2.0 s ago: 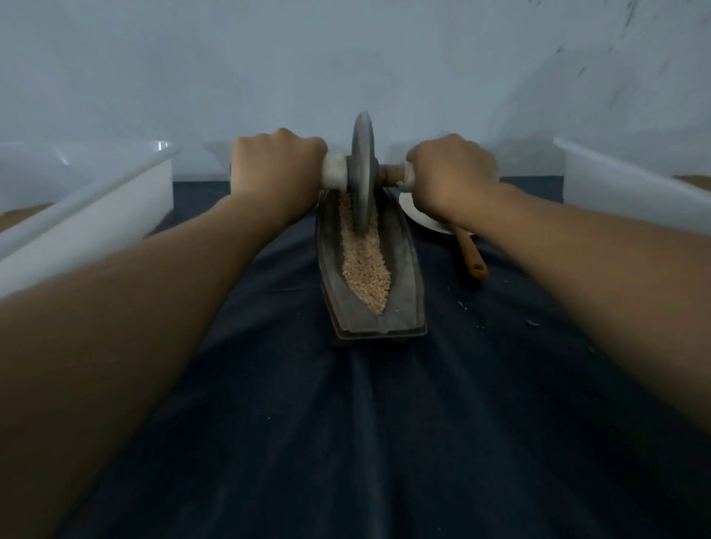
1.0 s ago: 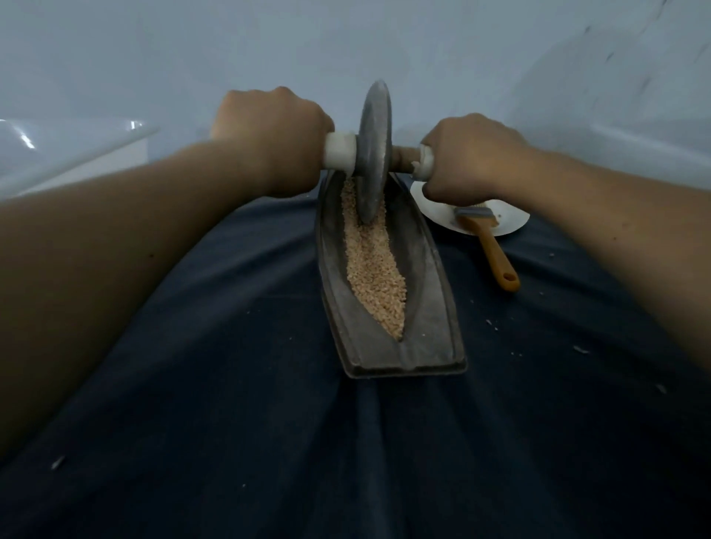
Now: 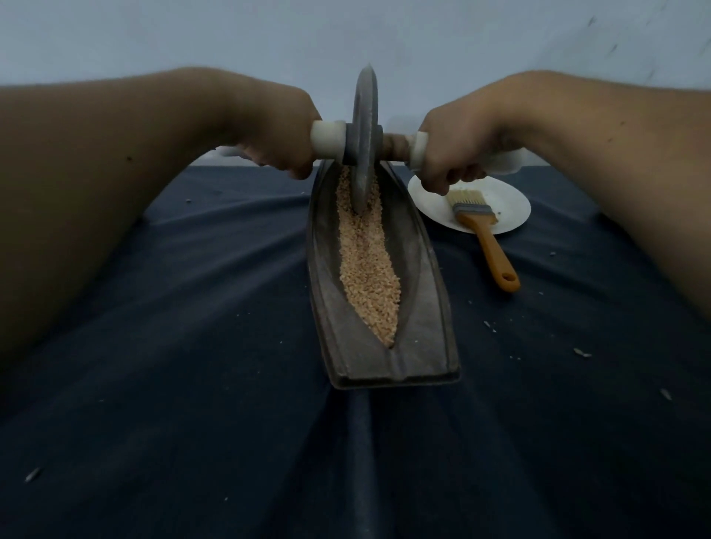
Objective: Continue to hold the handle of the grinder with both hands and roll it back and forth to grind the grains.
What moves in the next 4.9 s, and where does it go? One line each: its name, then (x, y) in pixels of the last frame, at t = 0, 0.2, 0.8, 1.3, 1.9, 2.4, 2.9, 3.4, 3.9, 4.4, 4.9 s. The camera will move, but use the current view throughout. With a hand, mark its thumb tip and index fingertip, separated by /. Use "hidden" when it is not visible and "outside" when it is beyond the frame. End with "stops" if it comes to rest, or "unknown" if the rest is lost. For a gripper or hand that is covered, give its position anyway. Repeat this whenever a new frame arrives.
metal grinding wheel with wooden handles: (364, 143) (366, 147) (362, 188) (368, 214) (371, 215) (361, 173) (358, 160) (379, 217) (369, 157) (385, 216) (372, 166)
left hand: (297, 173)/(301, 161) (291, 173)/(293, 165) (290, 225)/(298, 202) (284, 249)/(289, 227) (286, 237)/(292, 223) (301, 201)/(301, 189) (300, 185)/(302, 175) (279, 238)/(294, 222) (295, 159)/(300, 155) (276, 218)/(283, 211) (291, 161)/(300, 157)
right hand: (437, 191)/(436, 182) (441, 196)/(438, 184) (443, 217)/(444, 207) (467, 230)/(461, 227) (462, 225)/(472, 222) (434, 174)/(441, 176) (430, 166)/(431, 165) (497, 235)/(496, 225) (430, 176)/(433, 172) (494, 238)/(511, 226) (437, 186)/(441, 182)

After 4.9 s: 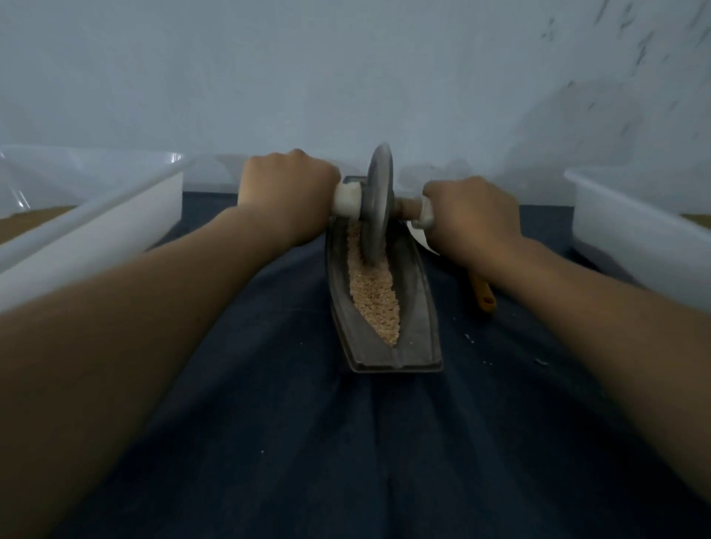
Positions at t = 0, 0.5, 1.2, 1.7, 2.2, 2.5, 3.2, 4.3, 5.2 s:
metal grinding wheel with wooden handles: (378, 203) (374, 228) (390, 246) (385, 232) (364, 200) (385, 245) (379, 244) (363, 205) (379, 232)
left hand: (312, 197)/(319, 193) (309, 229)/(315, 224) (288, 238)/(292, 232) (296, 224)/(304, 219) (310, 208)/(308, 202) (288, 260)/(291, 250) (293, 249)/(298, 243) (311, 210)/(317, 208) (300, 234)/(309, 227)
right hand: (432, 221)/(435, 219) (442, 239)/(447, 232) (475, 268)/(486, 259) (451, 251)/(460, 251) (436, 204)/(426, 200) (464, 255)/(445, 251) (471, 262)/(451, 250) (418, 207)/(407, 204) (457, 251)/(448, 251)

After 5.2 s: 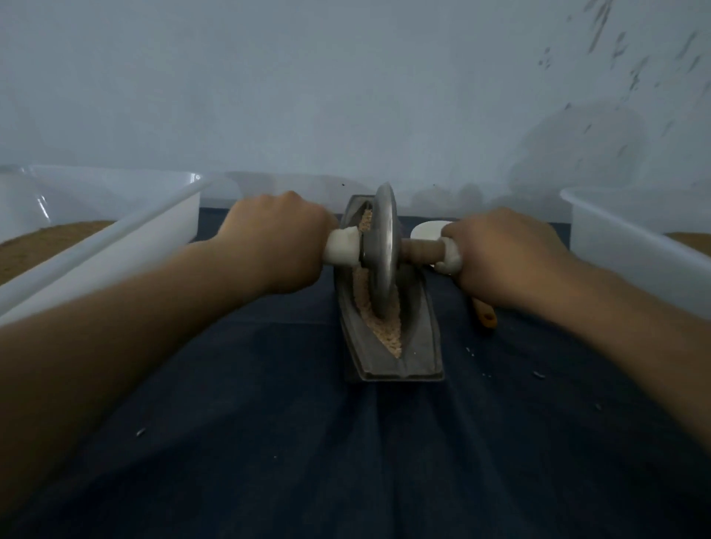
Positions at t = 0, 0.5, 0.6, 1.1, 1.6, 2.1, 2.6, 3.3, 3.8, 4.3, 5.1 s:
metal grinding wheel with wooden handles: (383, 249) (380, 235) (384, 252) (384, 221) (376, 247) (393, 265) (374, 231) (385, 242) (371, 215) (382, 244) (375, 211)
left hand: (310, 250)/(318, 244) (322, 235)/(330, 229) (312, 254)/(319, 247) (321, 211)/(325, 207) (314, 239)/(316, 239) (301, 267)/(307, 258) (316, 237)/(322, 234) (326, 234)/(329, 230) (311, 222)/(314, 218) (307, 238)/(310, 238) (317, 208)/(320, 204)
right hand: (457, 267)/(448, 268) (433, 250)/(430, 246) (454, 271)/(444, 264) (429, 232)/(434, 234) (450, 243)/(443, 240) (478, 291)/(475, 275) (439, 240)/(431, 238) (437, 255)/(443, 254) (433, 227)/(430, 228) (443, 259)/(446, 262) (433, 221)/(428, 226)

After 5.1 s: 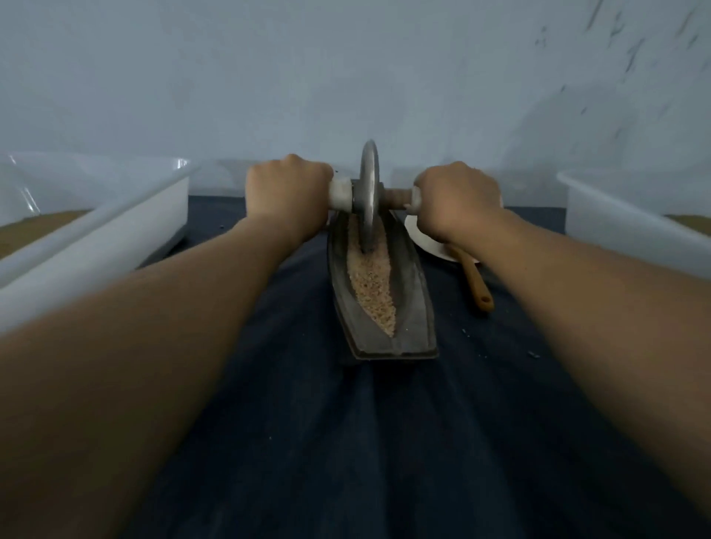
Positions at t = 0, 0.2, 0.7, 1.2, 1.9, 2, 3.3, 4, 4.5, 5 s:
metal grinding wheel with wooden handles: (369, 196) (371, 234) (373, 199) (367, 207) (374, 209) (370, 201) (364, 201) (359, 201) (376, 222) (394, 245)
left hand: (309, 193)/(313, 189) (303, 242)/(305, 241) (312, 194)/(315, 193) (307, 208)/(307, 206) (309, 203)/(311, 198) (309, 196)/(313, 192) (314, 209)/(314, 202) (314, 214)/(316, 209) (308, 217)/(312, 209) (288, 246)/(295, 234)
right hand: (427, 206)/(423, 211) (441, 239)/(437, 242) (428, 215)/(426, 211) (434, 211)/(430, 209) (429, 221)/(428, 218) (427, 212)/(424, 212) (430, 207)/(422, 202) (423, 199)/(414, 194) (434, 229)/(430, 225) (468, 269)/(477, 261)

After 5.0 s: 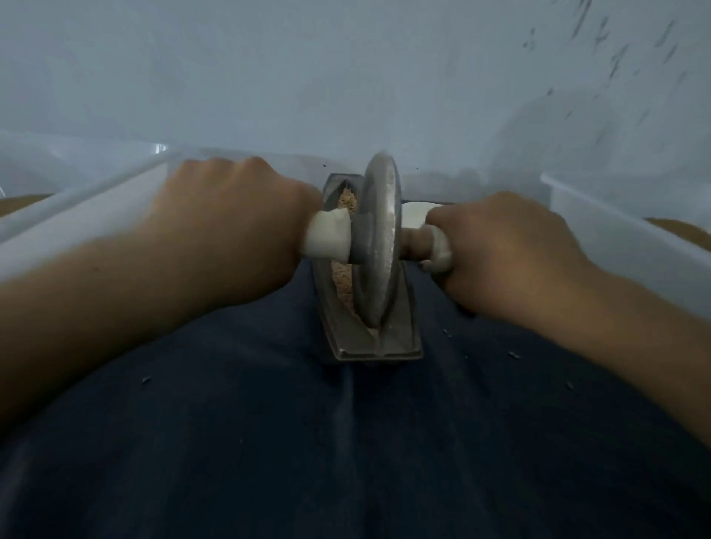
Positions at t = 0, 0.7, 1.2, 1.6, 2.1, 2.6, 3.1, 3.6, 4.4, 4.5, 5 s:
metal grinding wheel with wooden handles: (378, 239) (368, 240) (360, 212) (358, 218) (375, 238) (365, 230) (353, 194) (360, 226) (357, 192) (361, 196) (352, 200)
left hand: (269, 237)/(276, 225) (273, 239)/(278, 230) (294, 207)/(300, 201) (290, 217)/(295, 211) (274, 244)/(279, 232) (291, 223)/(300, 217) (299, 197)/(304, 190) (281, 227)/(282, 223) (290, 189)/(297, 183) (293, 196)/(300, 192) (295, 222)/(299, 212)
right hand: (451, 266)/(460, 257) (455, 266)/(460, 254) (415, 223)/(414, 218) (422, 229)/(423, 225) (456, 265)/(436, 253) (423, 244)/(424, 240) (415, 206)/(407, 202) (425, 234)/(432, 230) (411, 211)/(411, 212) (414, 221)/(417, 222) (418, 213)/(417, 209)

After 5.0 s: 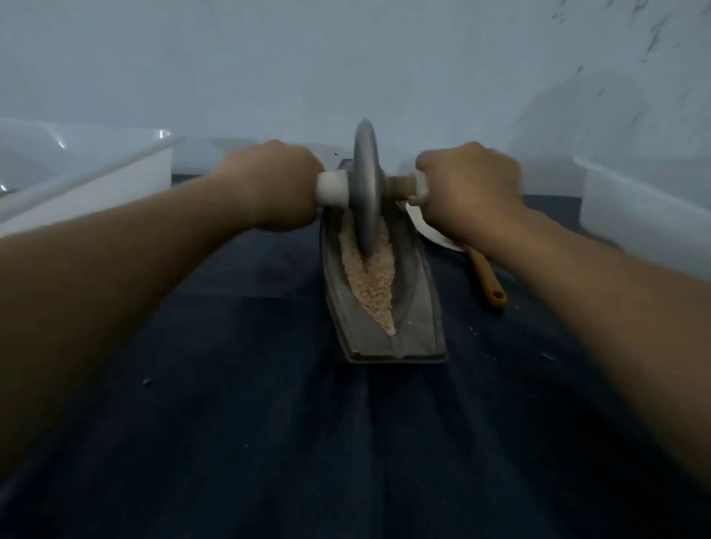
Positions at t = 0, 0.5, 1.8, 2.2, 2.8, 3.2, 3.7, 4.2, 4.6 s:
metal grinding wheel with wooden handles: (366, 188) (393, 232) (377, 222) (372, 198) (379, 187) (376, 207) (374, 229) (366, 215) (367, 186)
left hand: (305, 212)/(309, 201) (290, 231)/(294, 226) (281, 227)/(291, 224) (295, 194)/(303, 192) (310, 175)/(319, 171) (290, 204)/(297, 198) (281, 241)/(280, 234) (292, 218)/(302, 221) (305, 189)/(306, 185)
right hand: (438, 201)/(436, 197) (469, 243)/(460, 230) (460, 236)/(469, 237) (433, 213)/(446, 215) (435, 209)/(436, 211) (445, 222)/(453, 225) (473, 236)/(490, 229) (453, 223)/(450, 221) (428, 198)/(432, 202)

